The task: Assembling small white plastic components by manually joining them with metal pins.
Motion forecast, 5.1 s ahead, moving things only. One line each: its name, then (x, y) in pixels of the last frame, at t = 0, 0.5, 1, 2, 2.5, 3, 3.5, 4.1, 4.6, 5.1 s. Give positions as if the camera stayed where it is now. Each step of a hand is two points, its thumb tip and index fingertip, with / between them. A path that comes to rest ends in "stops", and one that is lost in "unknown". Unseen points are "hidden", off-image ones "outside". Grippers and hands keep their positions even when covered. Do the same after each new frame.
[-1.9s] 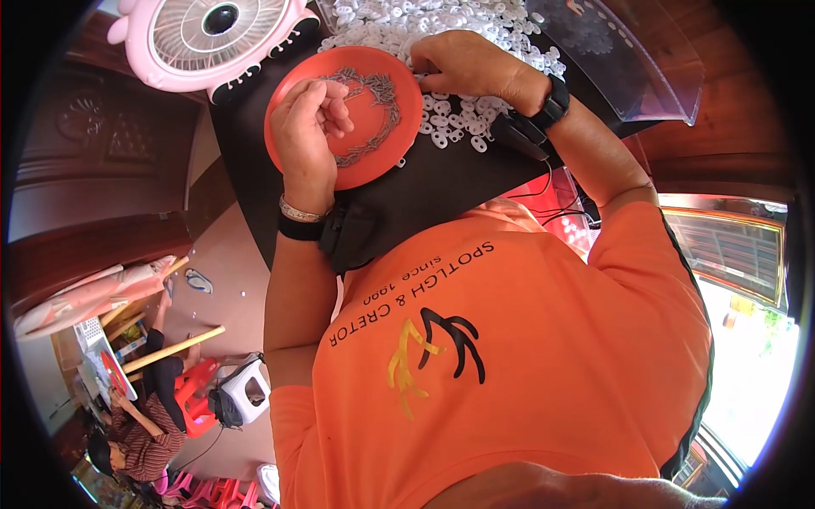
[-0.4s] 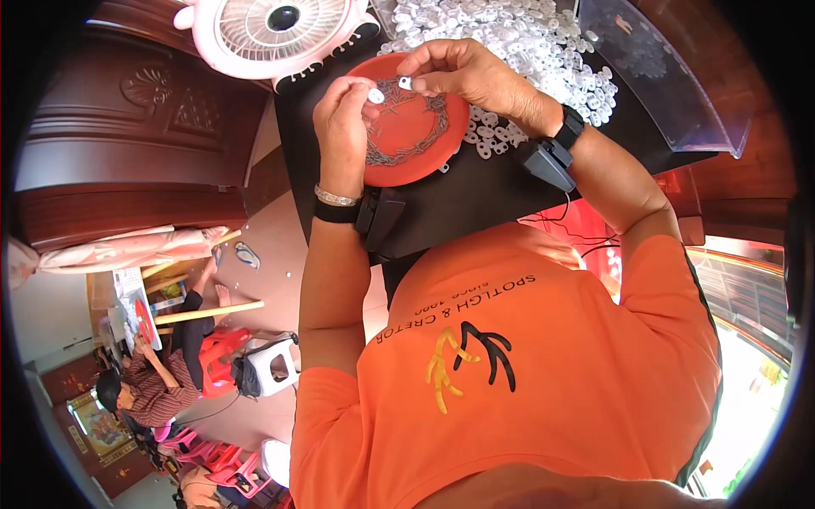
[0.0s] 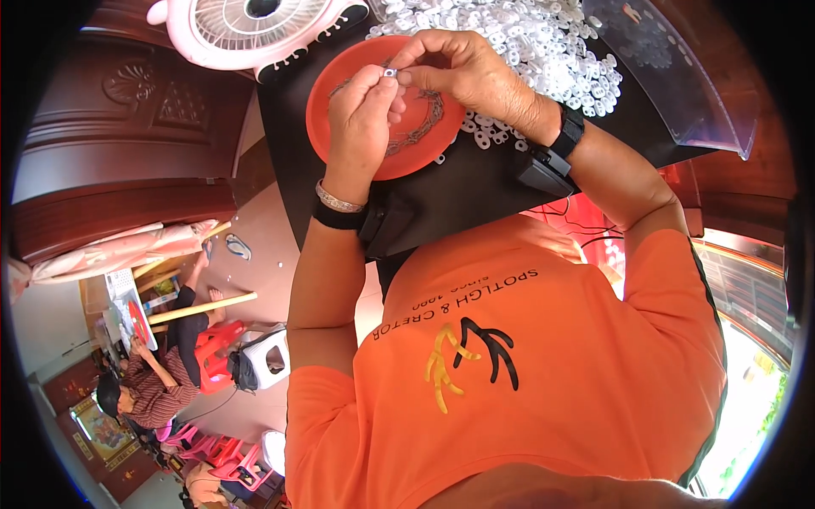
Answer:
white plastic two-hole piece: (387, 74) (357, 74) (356, 72) (396, 79) (401, 84) (399, 81) (398, 81) (379, 77) (289, 75) (301, 73)
white plastic two-hole piece: (391, 73) (381, 99) stops
left hand: (389, 78)/(401, 86) (354, 75)/(369, 90) (353, 78)/(363, 93) (394, 83)/(400, 101) (399, 86)/(407, 103) (395, 84)/(406, 100) (395, 82)/(403, 100) (371, 80)/(381, 96) (288, 76)/(296, 76) (303, 75)/(311, 77)
right hand: (405, 78)/(393, 72) (407, 101)/(399, 92) (407, 125)/(403, 117) (398, 58)/(404, 71) (395, 70)/(403, 83) (399, 65)/(400, 78) (401, 69)/(403, 75) (470, 21)/(468, 13) (450, 43)/(444, 33) (392, 102)/(379, 88)

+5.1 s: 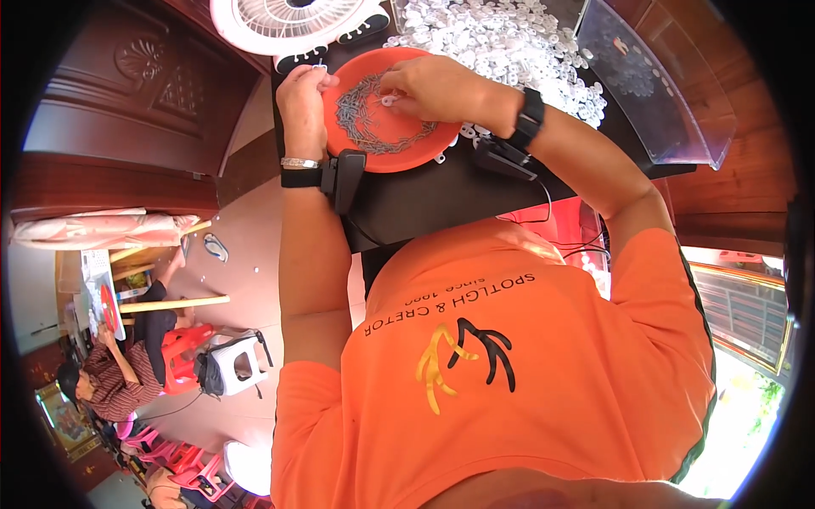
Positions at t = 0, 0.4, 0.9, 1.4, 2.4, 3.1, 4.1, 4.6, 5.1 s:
white plastic two-hole piece: (320, 67) (317, 61) (387, 131) (378, 148) (399, 154) (403, 154) (403, 152) (410, 161) (416, 163)
white plastic two-hole piece: (388, 99) (397, 102) (413, 108) (401, 147) (405, 133) (405, 137) (406, 149) (412, 160) (418, 162)
small metal pin: hidden hidden (388, 121) (378, 139) (401, 144) (403, 147) hidden hidden hidden
left hand: (322, 69)/(328, 73) (316, 61)/(323, 64) (379, 133)/(400, 141) (372, 154)/(390, 160) (394, 156)/(398, 175) (397, 156)/(404, 175) (392, 151)/(414, 152) (391, 154)/(416, 156) (398, 160)/(422, 167)
right hand: (400, 106)/(389, 92) (401, 90)/(393, 80) (429, 101)/(417, 97) (415, 147)/(408, 141) (417, 129)/(409, 125) (417, 136)/(410, 132) (413, 169)/(408, 145) (415, 173)/(406, 147) (416, 173)/(410, 154)

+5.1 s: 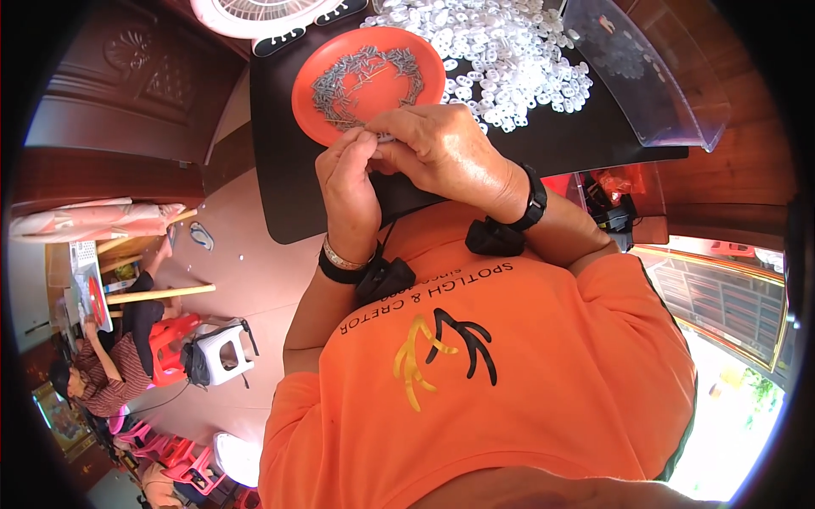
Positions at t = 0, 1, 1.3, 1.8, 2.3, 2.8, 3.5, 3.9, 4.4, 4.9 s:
white plastic two-hole piece: (383, 137) (391, 147) outside hidden hidden hidden hidden hidden hidden hidden
white plastic two-hole piece: (385, 136) (393, 146) outside hidden hidden hidden hidden hidden hidden hidden
left hand: (365, 135)/(390, 142) (371, 140)/(392, 149) (352, 139)/(382, 150) (345, 148)/(373, 158) (349, 148)/(374, 160) stops
right hand: (382, 148)/(376, 128) (387, 162)/(393, 142) (573, 5)/outside (488, 62)/(482, 47) (491, 41)/(496, 37) (469, 43)/(468, 36) (473, 44)/(473, 40) (473, 55)/(475, 51) (462, 50)/(463, 47) (403, 152)/(388, 139)

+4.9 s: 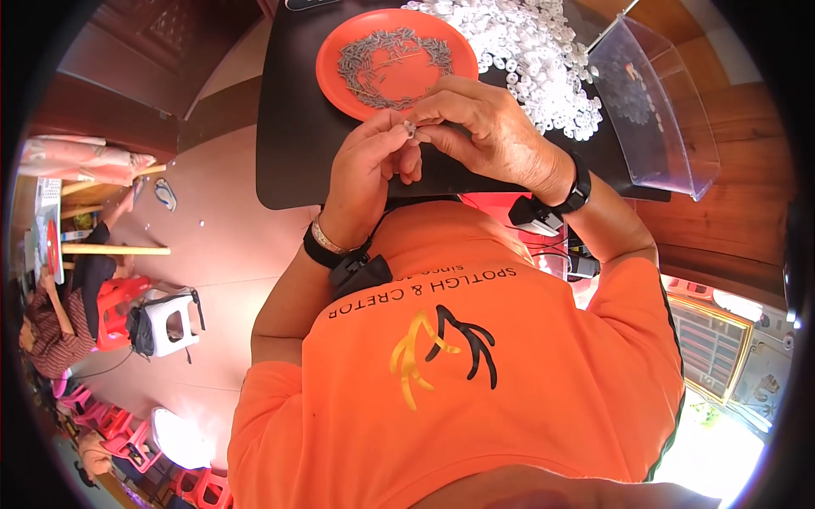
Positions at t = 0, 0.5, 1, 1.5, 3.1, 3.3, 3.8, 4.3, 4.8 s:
white plastic two-hole piece: (409, 129) (378, 126) (379, 128) (382, 127) (387, 120) (388, 120) (387, 122) (386, 124) (397, 127)
left hand: (398, 124)/(418, 139) (377, 128)/(388, 142) (373, 129)/(382, 143) (377, 130)/(387, 142) (386, 122)/(392, 136) (387, 122)/(393, 136) (390, 121)/(395, 139) (381, 123)/(388, 139) (391, 125)/(398, 142)
right hand: (428, 137)/(419, 121) (408, 90)/(393, 81) (414, 66)/(417, 62) (415, 51)/(412, 48) (389, 104)/(392, 117) (389, 105)/(393, 119) (388, 115)/(407, 121) (487, 59)/(486, 53) (483, 71)/(480, 59)

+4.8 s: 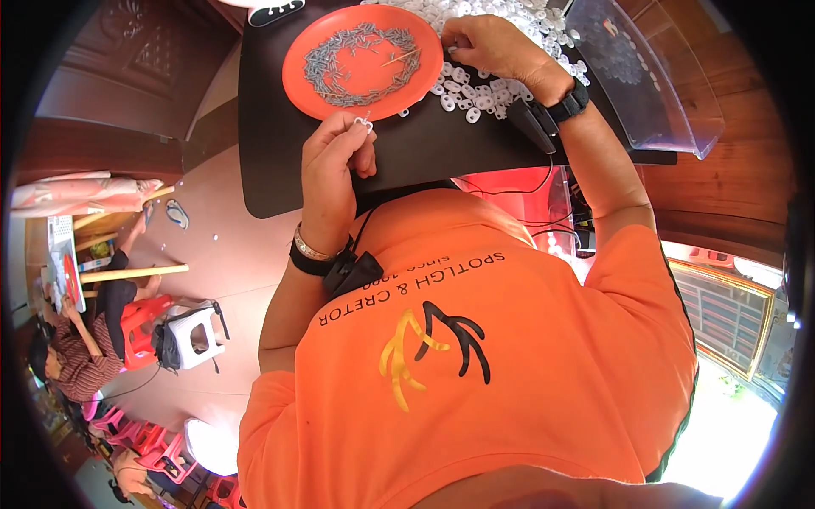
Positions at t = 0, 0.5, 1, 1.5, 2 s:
white plastic two-hole piece: (364, 123) (355, 106) (338, 117) (342, 121) (345, 122)
small metal pin: (368, 115) (357, 96) (340, 106) (345, 113) (348, 114)
white plastic two-hole piece: (453, 50) (417, 69) (357, 107) (351, 102) (350, 103)
left hand: (357, 123)/(368, 138) (342, 108)/(360, 120) (329, 117)/(345, 127) (339, 122)/(346, 135) (339, 123)/(348, 138)
right hand: (454, 52)/(451, 40) (384, 104)/(372, 99) (367, 109)/(357, 109) (359, 99)/(350, 94) (355, 103)/(353, 99)

